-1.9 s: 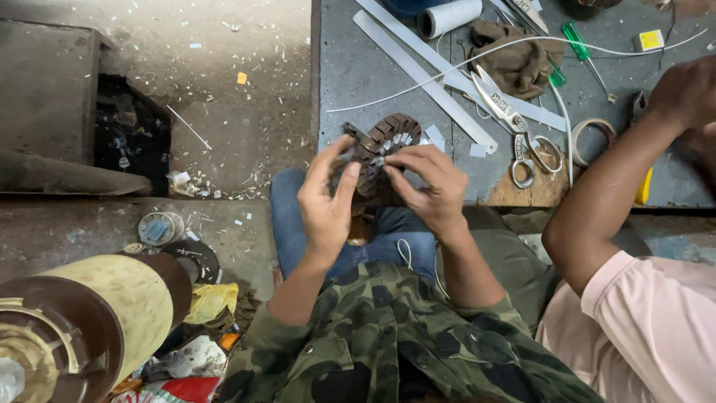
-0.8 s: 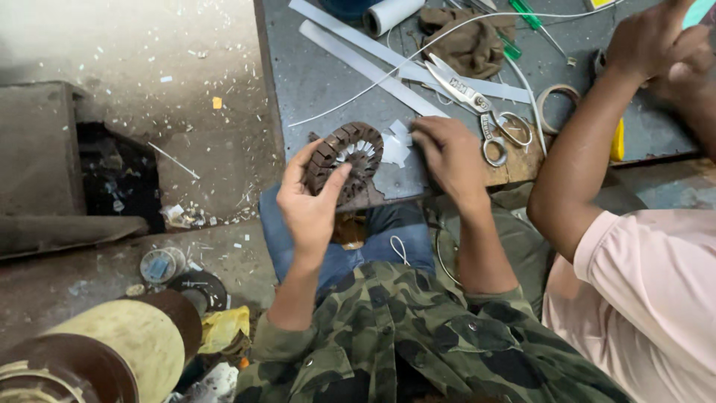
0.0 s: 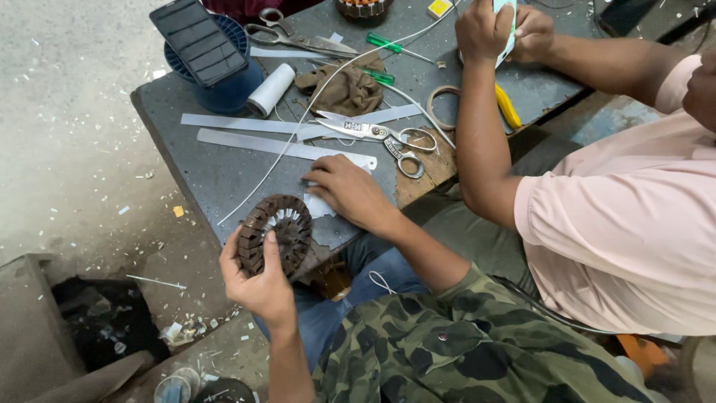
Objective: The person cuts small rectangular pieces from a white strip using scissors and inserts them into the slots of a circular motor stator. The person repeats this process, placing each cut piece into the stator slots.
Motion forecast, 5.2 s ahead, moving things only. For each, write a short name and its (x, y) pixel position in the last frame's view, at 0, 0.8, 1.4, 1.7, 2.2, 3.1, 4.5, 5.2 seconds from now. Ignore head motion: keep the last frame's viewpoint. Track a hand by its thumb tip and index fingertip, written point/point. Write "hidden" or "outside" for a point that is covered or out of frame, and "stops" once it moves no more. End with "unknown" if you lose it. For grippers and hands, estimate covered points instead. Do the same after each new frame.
round slotted motor stator: (276, 236) (263, 233) (267, 239) (267, 239) (267, 239) (263, 234) (265, 237) (261, 241)
small white insulation piece: hidden (326, 202) (313, 266) (307, 268) (293, 280) (251, 249) hidden hidden
small white insulation piece: hidden hidden hidden hidden hidden hidden (304, 266) (271, 250)
left hand: (269, 237)/(241, 230) (261, 233)/(229, 229) (308, 280)/(293, 272) (304, 280)/(299, 271) (289, 283)/(284, 280) (247, 257)/(238, 240) (304, 277)/(297, 271) (247, 275)/(223, 265)
right hand: (312, 197)/(305, 180) (332, 208)/(331, 190) (329, 245)/(322, 240) (321, 266)/(311, 259) (310, 280)/(293, 271) (262, 246)/(258, 237) (318, 266)/(307, 261) (281, 249)/(272, 242)

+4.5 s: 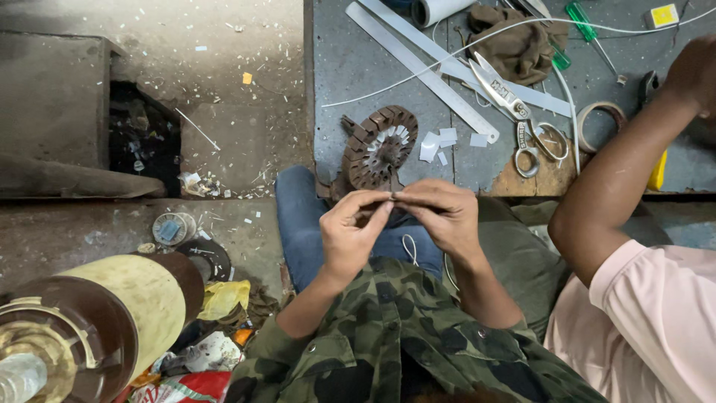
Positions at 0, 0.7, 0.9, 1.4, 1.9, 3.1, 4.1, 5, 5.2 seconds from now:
small white insulation piece: (394, 197) (384, 162) (370, 151) (373, 150) hidden hidden hidden hidden hidden
small white insulation piece: hidden hidden hidden hidden hidden (377, 197) (364, 156) hidden hidden
small white insulation piece: hidden hidden hidden hidden hidden hidden hidden (446, 150) (410, 191)
left hand: (388, 207)/(386, 198) (348, 171)/(333, 147) (360, 156)/(354, 133) (363, 158)/(355, 134) (373, 150)/(356, 126) (376, 200)/(374, 194) (352, 160)/(351, 140) (379, 162)/(345, 137) (395, 193)/(373, 173)
right hand: (404, 206)/(400, 195) (391, 168)/(393, 156) (379, 159)/(380, 145) (384, 153)/(387, 140) (460, 133)/(460, 121) (395, 210)/(389, 195) (375, 158)/(380, 148) (454, 156)/(457, 140) (430, 184)/(429, 172)

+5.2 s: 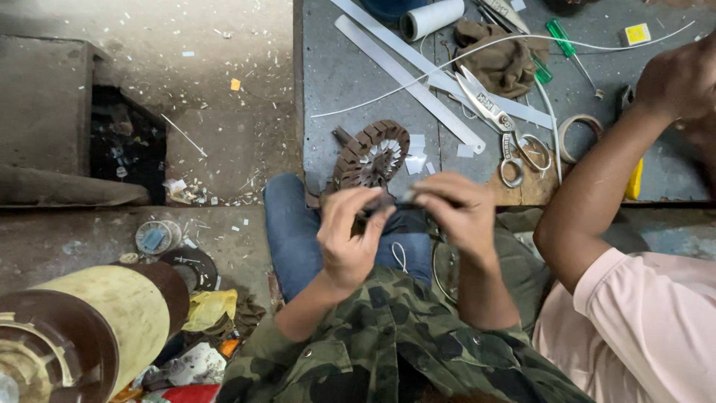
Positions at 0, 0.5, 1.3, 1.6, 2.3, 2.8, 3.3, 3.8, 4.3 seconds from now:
small white insulation piece: (403, 200) (362, 209) (367, 168) hidden hidden hidden hidden hidden hidden
small white insulation piece: hidden hidden hidden hidden hidden hidden hidden (417, 178) (379, 215)
left hand: (388, 202)/(367, 182) (354, 210)/(352, 203) (352, 173)/(350, 151) (360, 169)/(348, 143) (374, 157)/(350, 140) (374, 156)/(349, 136) (372, 157)/(346, 137) (374, 202)/(349, 183) (371, 223)/(368, 214)
right hand: (422, 193)/(421, 181) (376, 218)/(370, 204) (377, 170)/(379, 159) (407, 153)/(409, 143) (415, 152)/(414, 130) (411, 151)/(415, 131) (411, 148)/(416, 132) (422, 187)/(425, 178) (397, 223)/(393, 210)

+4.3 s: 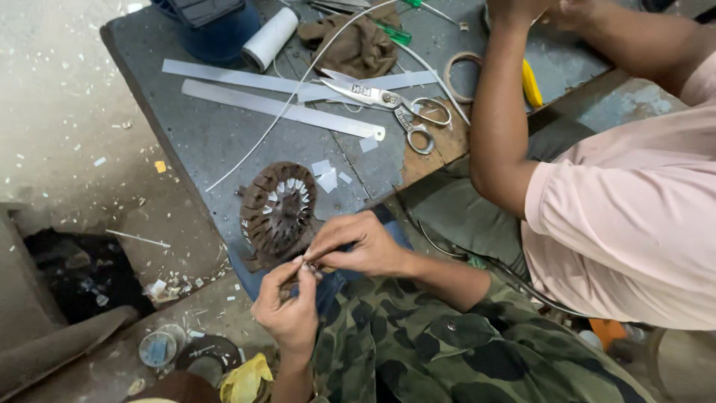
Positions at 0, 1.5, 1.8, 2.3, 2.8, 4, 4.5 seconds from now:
round slotted motor stator: (279, 208) (275, 207) (271, 211) (271, 214) (259, 228) (270, 216) (270, 218)
small white insulation piece: (304, 261) (264, 221) hidden hidden hidden hidden hidden
small white insulation piece: hidden hidden hidden hidden (302, 248) (253, 236) hidden
left hand: (305, 269)/(297, 263) (258, 234)/(246, 215) (261, 234)/(238, 215) (268, 216)/(241, 208) (297, 257)/(279, 250) (245, 241)/(239, 220) (254, 234)/(238, 214)
right hand: (323, 259)/(310, 252) (275, 221)/(266, 207) (288, 202)/(283, 192) (311, 189)/(306, 173) (319, 236)/(310, 228) (261, 243)/(257, 224) (310, 184)/(308, 173)

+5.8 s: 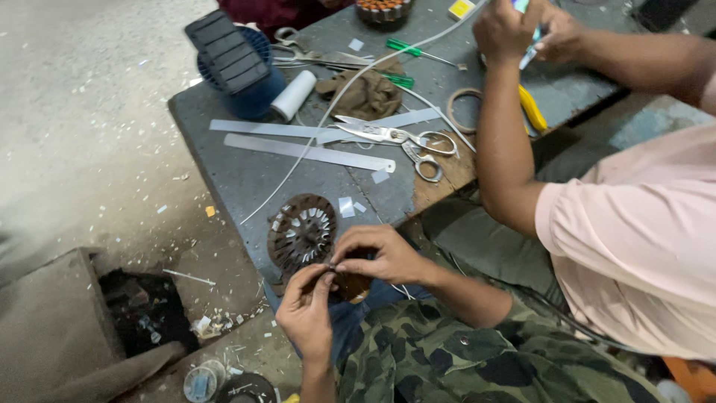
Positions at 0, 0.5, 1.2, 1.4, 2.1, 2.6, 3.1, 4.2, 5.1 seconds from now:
round slotted motor stator: (302, 232) (302, 232) (302, 232) (296, 229) (292, 223) (290, 231) (283, 236) (285, 230) (287, 229)
small white insulation piece: (332, 268) (326, 278) (331, 240) (301, 234) (274, 236) hidden hidden hidden hidden
small white insulation piece: hidden hidden hidden hidden hidden hidden (327, 209) (310, 268) (277, 243)
left hand: (326, 276)/(319, 266) (325, 284)/(318, 279) (275, 273)/(256, 263) (275, 253)/(262, 237) (271, 246)/(262, 230) (276, 241)/(258, 227) (282, 248)/(247, 241) (310, 275)/(303, 272) (266, 251)/(261, 234)
right hand: (344, 268)/(339, 258) (335, 274)/(324, 268) (335, 245)/(330, 234) (313, 234)/(309, 226) (285, 236)/(279, 226) (332, 201)/(329, 186) (332, 218)/(335, 203) (328, 273)/(311, 263) (285, 248)/(278, 230)

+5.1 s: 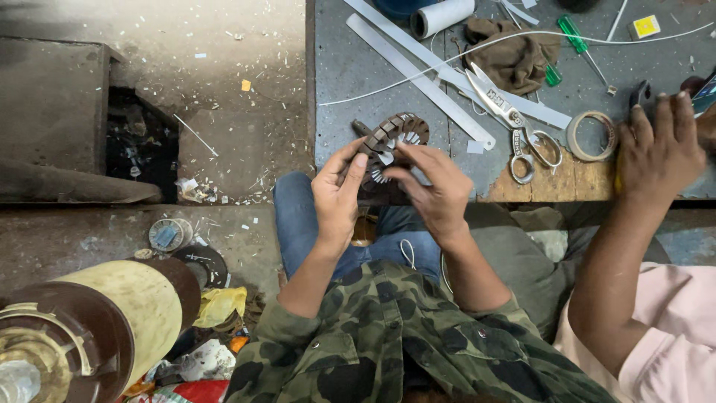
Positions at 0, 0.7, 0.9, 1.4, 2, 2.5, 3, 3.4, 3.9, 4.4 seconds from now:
round slotted motor stator: (393, 151) (389, 155) (389, 154) (392, 154) (392, 154) (392, 154) (392, 151) (393, 151) (390, 158) (445, 205)
small white insulation piece: hidden (442, 153) (437, 156) (450, 159) (387, 207) (393, 163) (385, 156) (383, 156) hidden hidden
left hand: (361, 158)/(363, 140) (375, 158)/(365, 135) (384, 157)/(366, 133) (386, 170)/(361, 147) (382, 212)/(380, 204) (352, 176)/(344, 159) (367, 158)/(368, 139) (368, 157)/(368, 139) (380, 158)/(372, 134) (443, 247)/(463, 226)
right hand: (387, 167)/(399, 146) (445, 162)/(452, 145) (433, 169)/(441, 144) (447, 163)/(451, 151) (398, 209)/(394, 198) (396, 173)/(399, 160) (387, 164)/(393, 144) (391, 159)/(395, 147) (434, 164)/(438, 151) (454, 173)/(445, 156)

